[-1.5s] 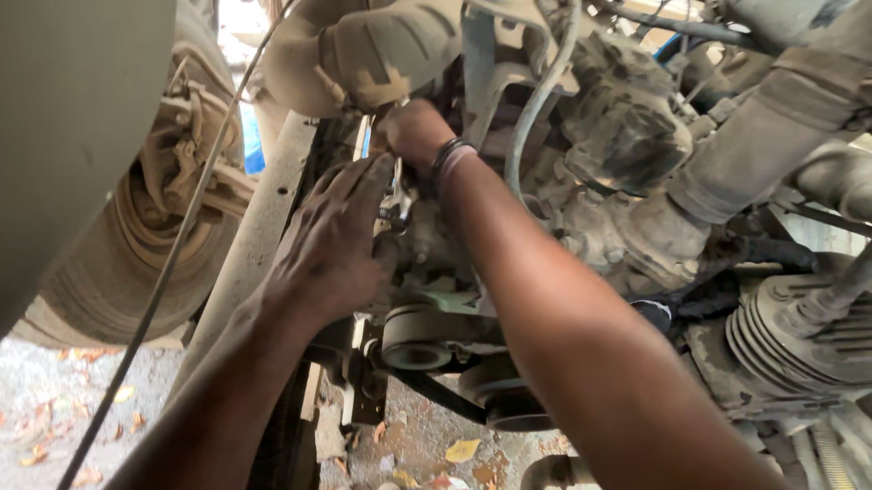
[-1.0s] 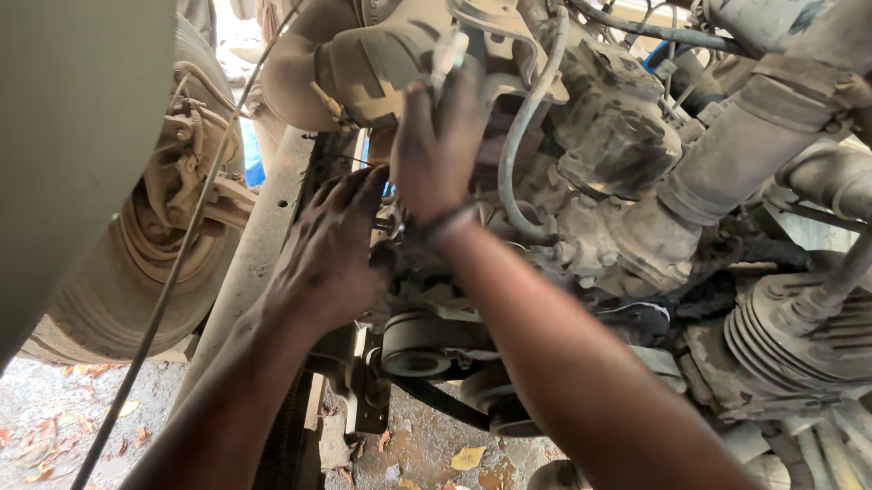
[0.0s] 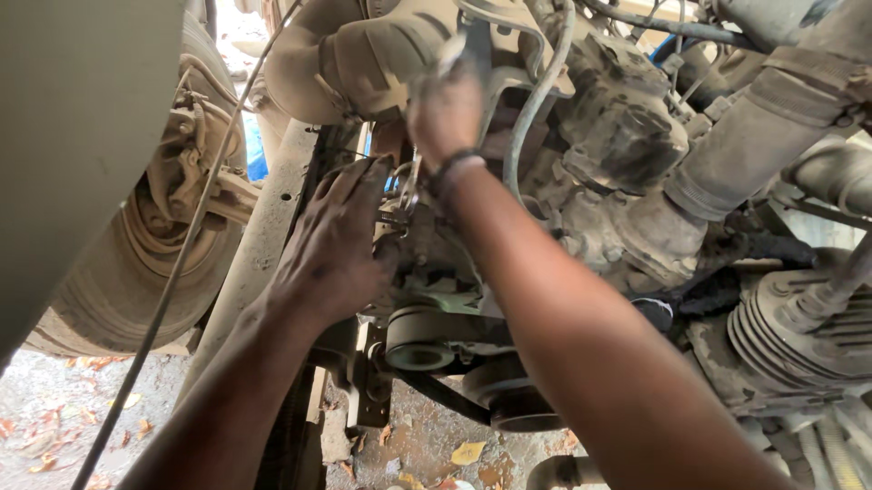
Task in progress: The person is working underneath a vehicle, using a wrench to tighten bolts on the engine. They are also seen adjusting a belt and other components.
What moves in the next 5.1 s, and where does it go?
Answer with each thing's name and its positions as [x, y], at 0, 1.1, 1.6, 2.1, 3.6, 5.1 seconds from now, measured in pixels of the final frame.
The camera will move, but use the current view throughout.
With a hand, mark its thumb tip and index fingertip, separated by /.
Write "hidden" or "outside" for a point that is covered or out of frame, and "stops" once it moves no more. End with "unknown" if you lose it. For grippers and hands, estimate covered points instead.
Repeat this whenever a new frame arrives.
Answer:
silver open-ended wrench: [431, 122] [409, 131] [450, 114] [449, 107] [432, 131] [417, 137]
left hand: [393, 242]/[384, 152] [389, 242]/[386, 154] [392, 243]/[384, 156] [386, 244]/[384, 155] [398, 236]/[391, 218] [397, 254]/[379, 209]
right hand: [428, 62]/[428, 51] [395, 103]/[401, 100] [452, 57]/[449, 60] [448, 50]/[449, 33] [424, 80]/[421, 82] [413, 108]/[403, 118]

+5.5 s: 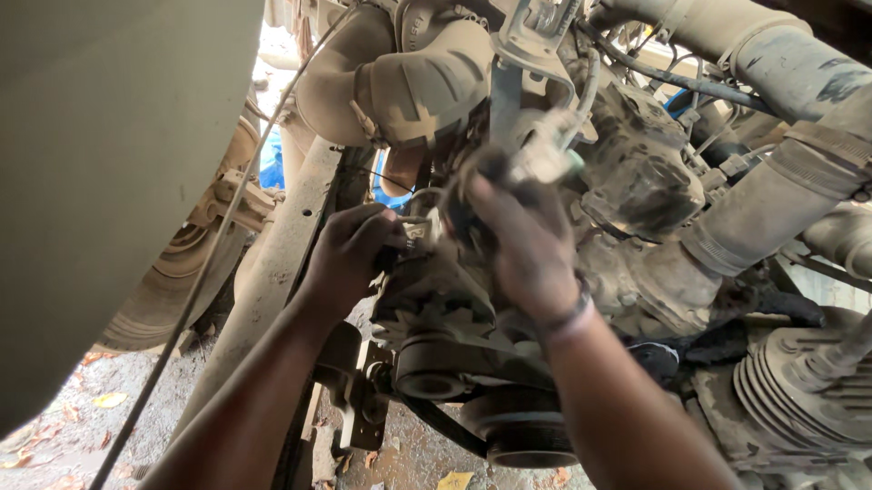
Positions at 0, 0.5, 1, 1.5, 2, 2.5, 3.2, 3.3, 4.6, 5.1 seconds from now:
silver open-ended wrench: [497, 191] [445, 164] [487, 190] [455, 280] [482, 140] [452, 165] [453, 267] [446, 301] [482, 176] [471, 184]
right hand: [478, 189]/[465, 183] [435, 151]/[424, 159] [463, 202]/[459, 201] [432, 277]/[438, 266] [470, 138]/[462, 161] [439, 135]/[430, 157] [420, 284]/[434, 275] [424, 307]/[434, 298] [473, 176]/[465, 188] [465, 170]/[446, 199]

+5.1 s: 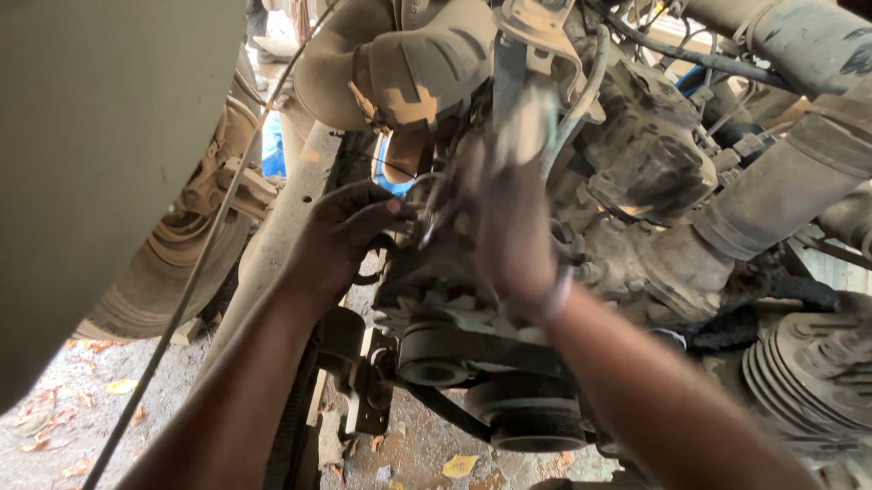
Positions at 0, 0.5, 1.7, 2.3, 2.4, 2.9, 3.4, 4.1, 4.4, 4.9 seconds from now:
silver open-ended wrench: [477, 163] [467, 246] [487, 152] [450, 167] [476, 155] [461, 142] stops
left hand: [393, 206]/[401, 212] [393, 203]/[402, 208] [396, 205]/[406, 203] [397, 202]/[408, 200] [395, 203]/[405, 199] [391, 202]/[403, 199] [411, 244]/[414, 218] [426, 232]/[408, 222] [423, 223]/[399, 223] [418, 225]/[400, 222]
right hand: [471, 148]/[451, 180] [473, 230]/[444, 233] [491, 115]/[477, 132] [455, 111]/[443, 134] [467, 126]/[452, 140] [469, 106]/[455, 128] [465, 114]/[456, 128] stops

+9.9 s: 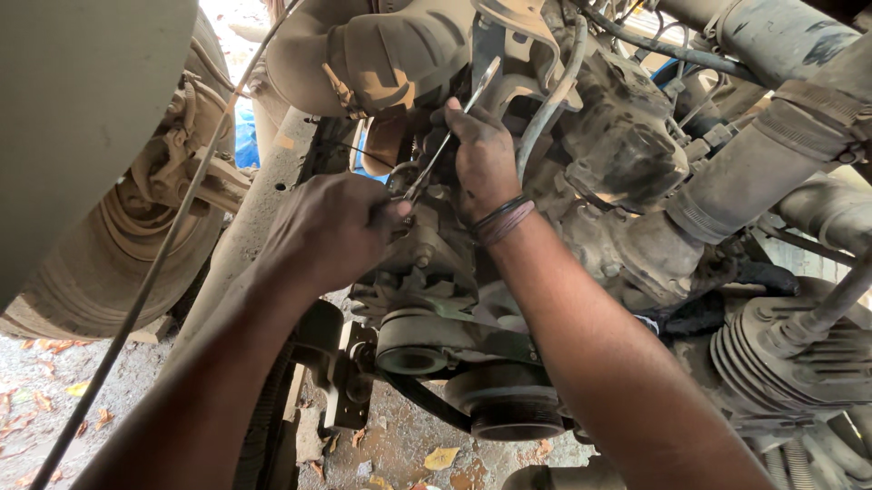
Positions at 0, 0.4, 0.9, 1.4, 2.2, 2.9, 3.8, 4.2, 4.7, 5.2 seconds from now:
silver open-ended wrench: [452, 131] [451, 129] [451, 131] [451, 131] [453, 129] [453, 132] [454, 133] [455, 133] [453, 133] [545, 138]
left hand: [404, 209]/[378, 218] [401, 231]/[393, 204] [403, 214]/[378, 220] [401, 215]/[372, 229] [400, 200]/[379, 216] [409, 196]/[386, 218] [401, 199]/[382, 205] [401, 207]/[388, 216] [401, 194]/[370, 217] [409, 187]/[378, 208]
right hand: [454, 99]/[441, 119] [454, 101]/[439, 120] [452, 102]/[439, 119] [453, 100]/[439, 122] [454, 98]/[440, 120] [455, 99]/[439, 125] [457, 100]/[440, 126] [456, 101]/[440, 125] [456, 101]/[440, 125] [522, 115]/[503, 112]

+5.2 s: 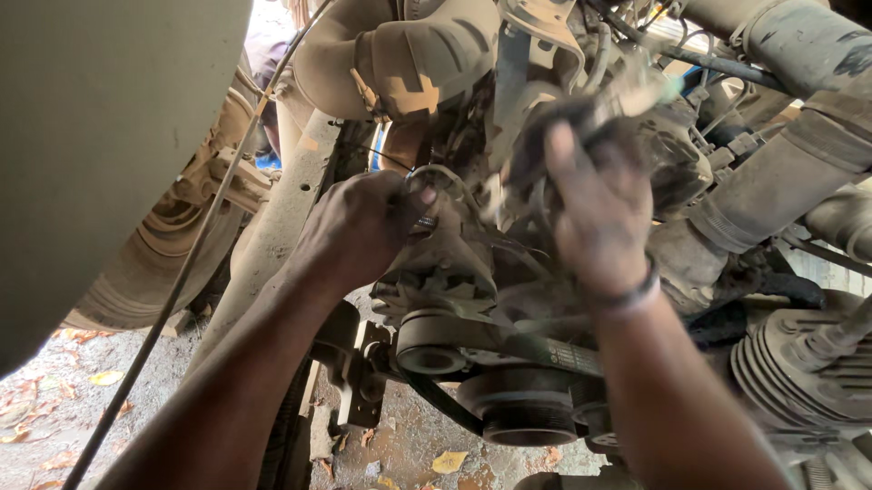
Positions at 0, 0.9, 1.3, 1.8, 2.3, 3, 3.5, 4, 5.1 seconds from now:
silver open-ended wrench: [572, 147] [474, 141] [540, 172] [497, 124] [484, 139] [508, 131] [505, 100] [464, 154] [491, 135]
left hand: [433, 191]/[400, 211] [467, 286]/[451, 207] [455, 277]/[449, 206] [460, 282]/[452, 199] [458, 279]/[444, 217] [463, 283]/[449, 210] [462, 280]/[455, 197] [465, 289]/[449, 214] [463, 290]/[441, 226]
right hand: [551, 125]/[531, 121] [462, 108]/[458, 131] [533, 153]/[511, 152] [479, 96]/[472, 121] [471, 117]/[462, 131] [498, 123]/[488, 130] [492, 96]/[485, 104] [451, 117]/[446, 142] [467, 142]/[466, 142]

